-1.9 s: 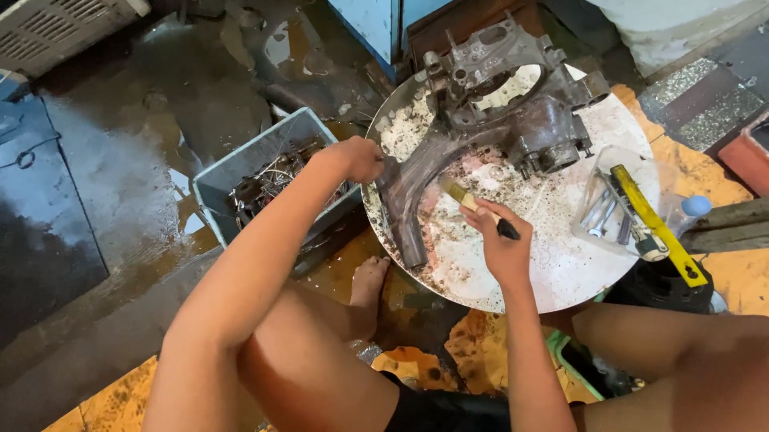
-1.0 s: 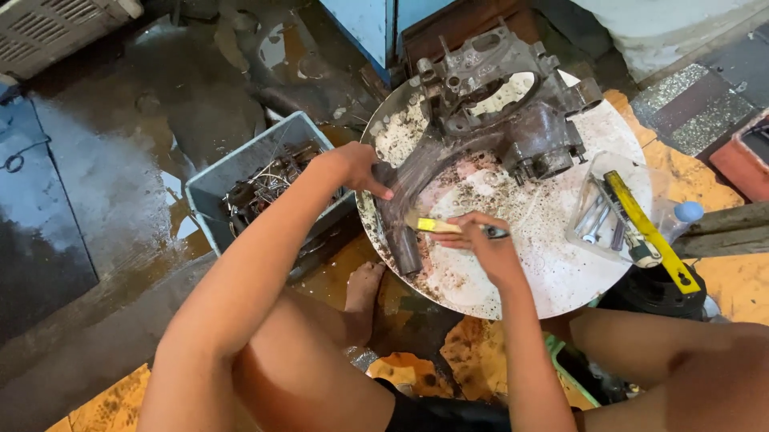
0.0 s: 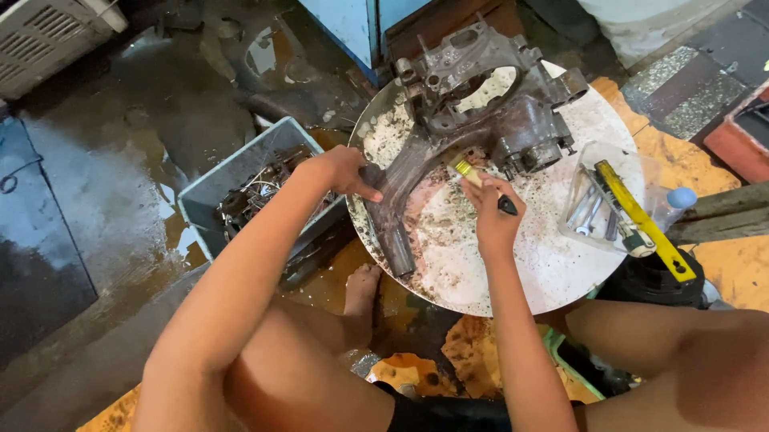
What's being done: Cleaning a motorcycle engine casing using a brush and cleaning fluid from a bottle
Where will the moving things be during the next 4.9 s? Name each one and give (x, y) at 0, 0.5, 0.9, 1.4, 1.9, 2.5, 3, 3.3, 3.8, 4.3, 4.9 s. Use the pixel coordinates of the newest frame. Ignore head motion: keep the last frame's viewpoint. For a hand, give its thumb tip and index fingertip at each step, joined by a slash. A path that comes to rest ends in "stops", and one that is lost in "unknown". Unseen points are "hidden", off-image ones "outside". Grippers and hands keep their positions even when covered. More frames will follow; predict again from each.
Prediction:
paintbrush with yellow ferrule and black-tipped handle: (483, 185) (494, 181) (451, 206) (469, 193) (491, 187) (459, 199) (461, 199) (472, 201) (456, 218) (427, 206) (428, 228)
right hand: (487, 181)/(473, 183) (498, 179)/(487, 181) (454, 199)/(444, 203) (485, 191)/(467, 198) (506, 184)/(488, 185) (465, 197)/(453, 195) (467, 194)/(455, 194) (458, 196)/(454, 194) (451, 214)/(440, 222) (428, 205)/(412, 215) (430, 241)/(419, 254)

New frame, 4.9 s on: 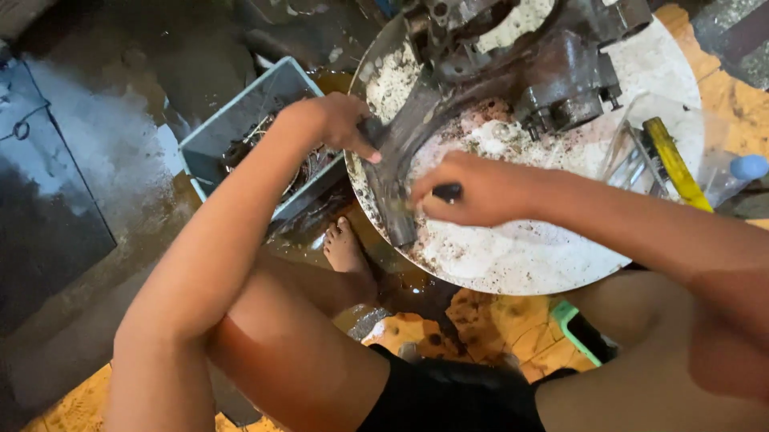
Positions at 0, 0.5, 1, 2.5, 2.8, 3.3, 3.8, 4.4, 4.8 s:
paintbrush with yellow ferrule and black-tipped handle: (428, 198) (439, 156) (416, 207) (417, 236) (432, 231) (427, 187) (423, 245) (431, 266) (421, 209)
left hand: (380, 162)/(363, 123) (385, 163)/(362, 129) (376, 173)/(358, 176) (336, 161)/(328, 167) (336, 150)/(339, 161) (347, 171)/(346, 156) (342, 169)/(336, 165) (347, 168)/(332, 167) (340, 167)/(329, 166)
right hand: (429, 213)/(416, 226) (433, 165)/(425, 169) (418, 215)/(405, 218) (417, 249)/(412, 257) (425, 242)/(420, 251) (423, 197)/(405, 194) (419, 254)/(409, 261) (430, 280)/(426, 288) (402, 229)/(399, 233)

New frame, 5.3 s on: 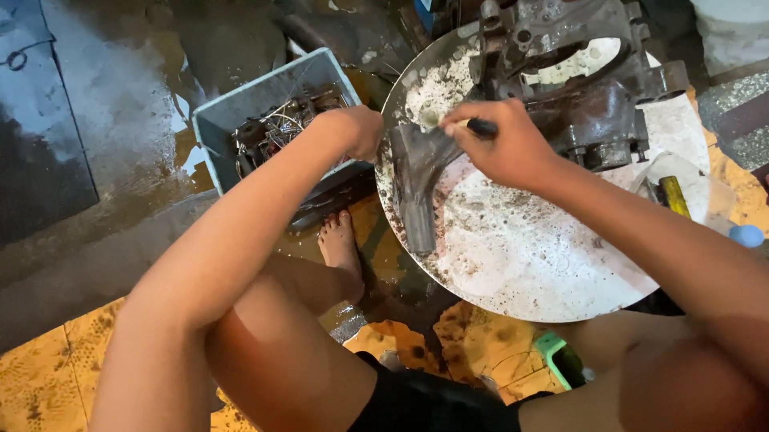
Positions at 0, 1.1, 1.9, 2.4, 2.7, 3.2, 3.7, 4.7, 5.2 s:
paintbrush with yellow ferrule and black-tipped handle: (459, 124) (444, 197) (472, 158) (460, 115) (460, 105) (469, 123) (535, 115) (527, 121) outside
left hand: (372, 159)/(362, 154) (368, 155)/(354, 156) (385, 136)/(371, 142) (394, 139)/(382, 135) (392, 136)/(382, 135) (384, 127)/(374, 136) (392, 116)/(382, 121) (435, 131)/(417, 123) (426, 122)/(414, 115)
right hand: (447, 136)/(438, 136) (434, 200)/(425, 206) (475, 180)/(474, 175) (450, 150)/(446, 138) (451, 142)/(445, 130) (474, 157)/(474, 134) (516, 133)/(507, 130) (522, 163)/(527, 152) outside

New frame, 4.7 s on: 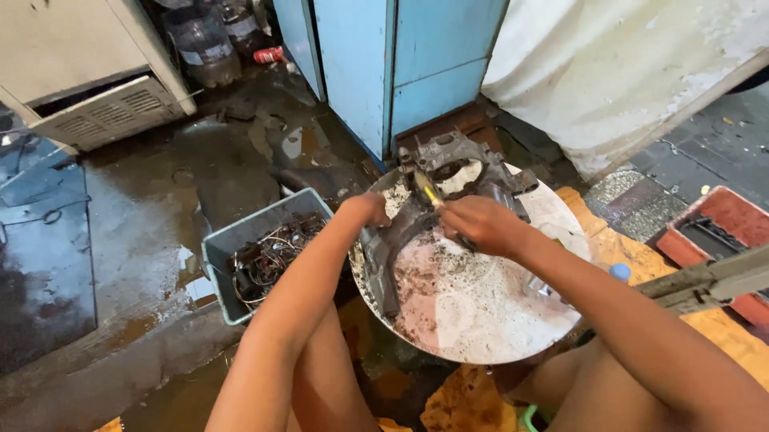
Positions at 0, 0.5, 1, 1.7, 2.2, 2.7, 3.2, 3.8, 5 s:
paintbrush with yellow ferrule and black-tipped handle: (437, 202) (476, 124) (446, 112) (417, 122) (400, 148) (417, 144) (421, 135) (432, 135) (436, 127)
left hand: (390, 225)/(378, 222) (384, 221)/(376, 218) (378, 206)/(372, 207) (359, 204)/(356, 206) (358, 209)/(354, 208) (360, 209)/(355, 206) (362, 210)/(354, 211) (358, 211)/(350, 216) (361, 213)/(351, 217)
right hand: (441, 227)/(443, 220) (475, 121)/(474, 126) (440, 108)/(439, 113) (417, 111)/(422, 136) (393, 164)/(403, 159) (414, 141)/(415, 146) (421, 139)/(422, 142) (434, 138)/(435, 144) (438, 123)/(437, 130)

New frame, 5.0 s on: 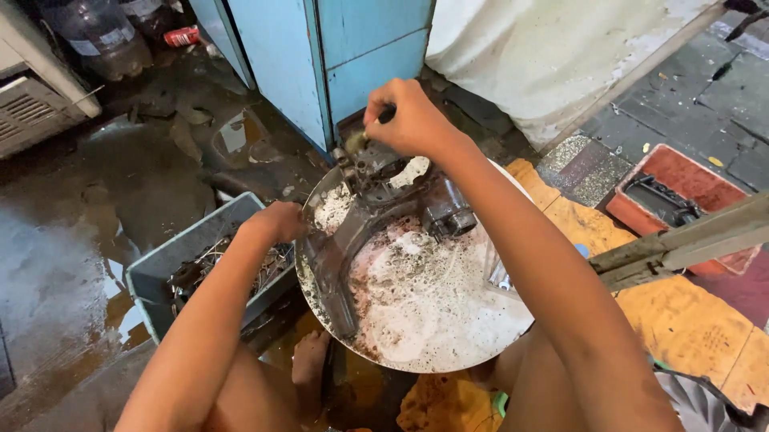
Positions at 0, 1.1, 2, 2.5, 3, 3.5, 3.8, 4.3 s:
paintbrush with yellow ferrule and black-tipped handle: (370, 130) (389, 98) (436, 87) (466, 102) (491, 153) (493, 153) (488, 167) (466, 173)
left hand: (304, 228)/(294, 233) (314, 229)/(307, 226) (315, 232)/(310, 220) (319, 238)/(310, 223) (323, 229)/(312, 229) (323, 232)/(304, 235) (314, 230)/(297, 237) (316, 233)/(298, 240)
right hand: (373, 125)/(372, 134) (367, 107)/(378, 109) (413, 92)/(434, 96) (450, 108)/(462, 108) (470, 156)/(479, 160) (471, 145)/(476, 158) (472, 163)/(468, 168) (461, 170)/(461, 178)

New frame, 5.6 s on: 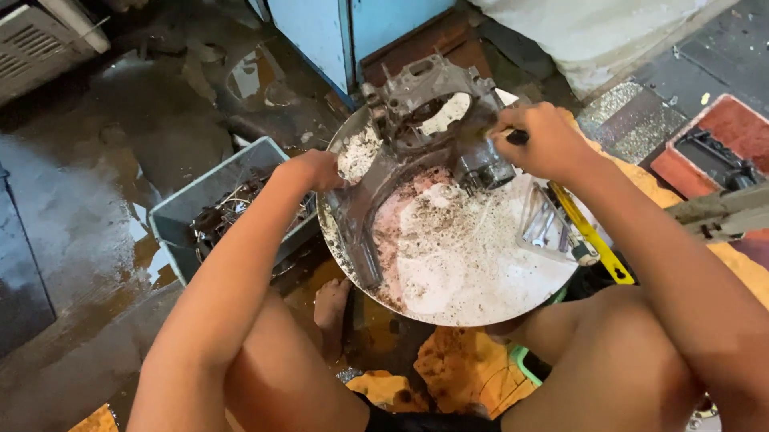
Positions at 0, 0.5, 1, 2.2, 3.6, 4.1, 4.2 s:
paintbrush with yellow ferrule and black-tipped handle: (500, 134) (460, 154) (464, 153) (420, 175) (439, 164) (441, 164) (415, 177)
right hand: (498, 144)/(497, 145) (454, 166)/(456, 161) (459, 155)/(464, 156) (419, 184)/(425, 182) (435, 176)/(437, 171) (445, 171)/(453, 172) (413, 186)/(412, 185)

